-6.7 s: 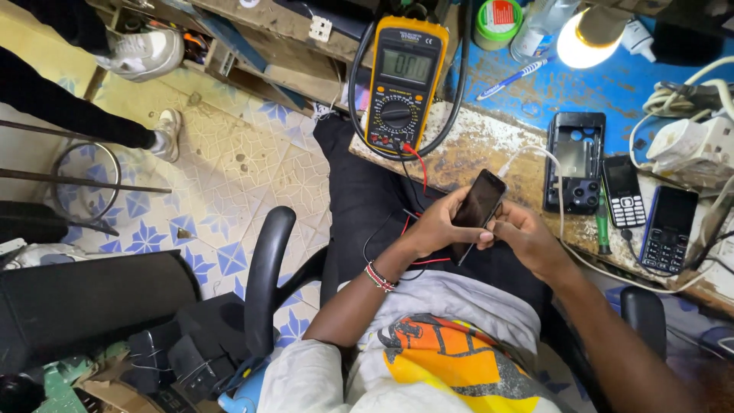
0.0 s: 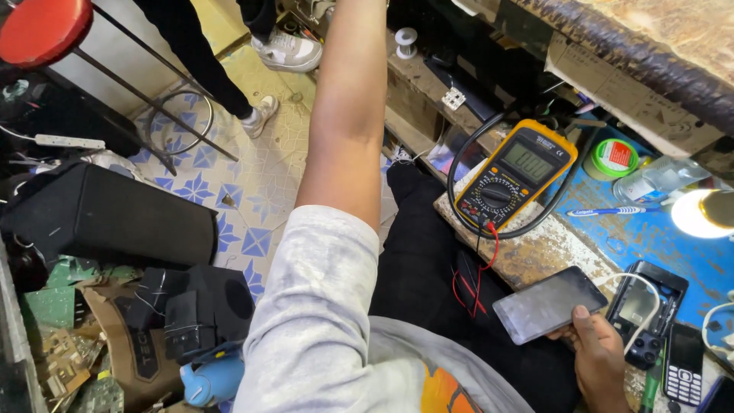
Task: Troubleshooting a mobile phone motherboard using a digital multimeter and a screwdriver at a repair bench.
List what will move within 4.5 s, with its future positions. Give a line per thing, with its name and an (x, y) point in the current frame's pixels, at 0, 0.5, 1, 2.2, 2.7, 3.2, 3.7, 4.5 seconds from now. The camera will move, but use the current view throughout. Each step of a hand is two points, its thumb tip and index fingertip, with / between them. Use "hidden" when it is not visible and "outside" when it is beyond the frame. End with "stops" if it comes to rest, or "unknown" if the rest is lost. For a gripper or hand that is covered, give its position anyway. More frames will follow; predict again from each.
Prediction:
black smartphone: (549, 305) (545, 301) (545, 297) (564, 304) (566, 295) stops
right hand: (578, 307)/(559, 324) (574, 305)/(556, 319) (573, 300)/(554, 317) (596, 314)/(584, 303) (577, 312)/(572, 309) stops

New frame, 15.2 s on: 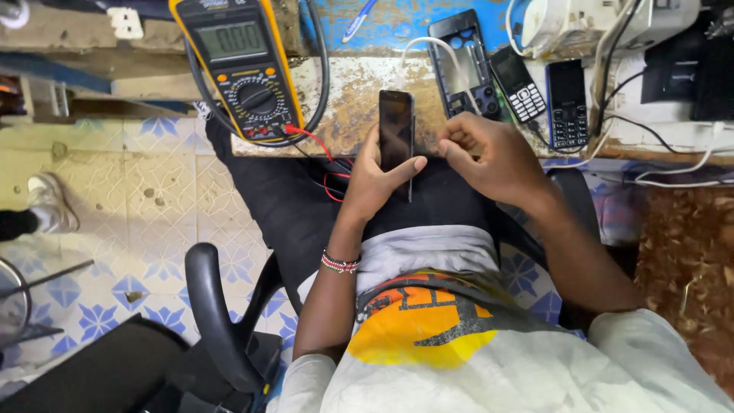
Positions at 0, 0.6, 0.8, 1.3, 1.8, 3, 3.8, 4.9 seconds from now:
green-handled screwdriver: (506, 112) (517, 127) (554, 138) (494, 144) (480, 140) (473, 134) stops
left hand: (424, 157)/(402, 114) (405, 158)/(396, 128) (406, 158)/(395, 124) (405, 158)/(393, 120) (404, 163)/(390, 120) (407, 164)/(388, 115) (412, 165)/(388, 114) (414, 167)/(389, 116)
right hand: (446, 141)/(444, 138) (524, 145)/(535, 146) (564, 142)/(577, 137) (475, 139)/(476, 141) (431, 135)/(424, 128) (426, 140)/(420, 138) stops

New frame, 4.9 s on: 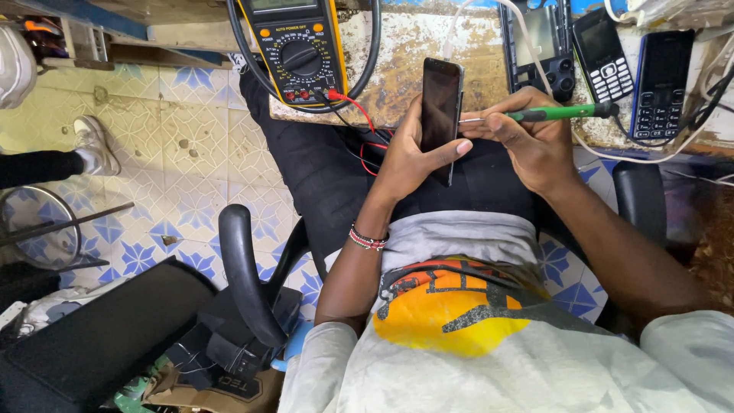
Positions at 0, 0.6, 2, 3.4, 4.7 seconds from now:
green-handled screwdriver: (546, 114) (547, 114) (547, 113) (545, 113) (499, 65)
right hand: (491, 117)/(486, 114) (493, 116)/(488, 114) (495, 116)/(487, 114) (497, 115)/(489, 112) (548, 102)/(548, 44)

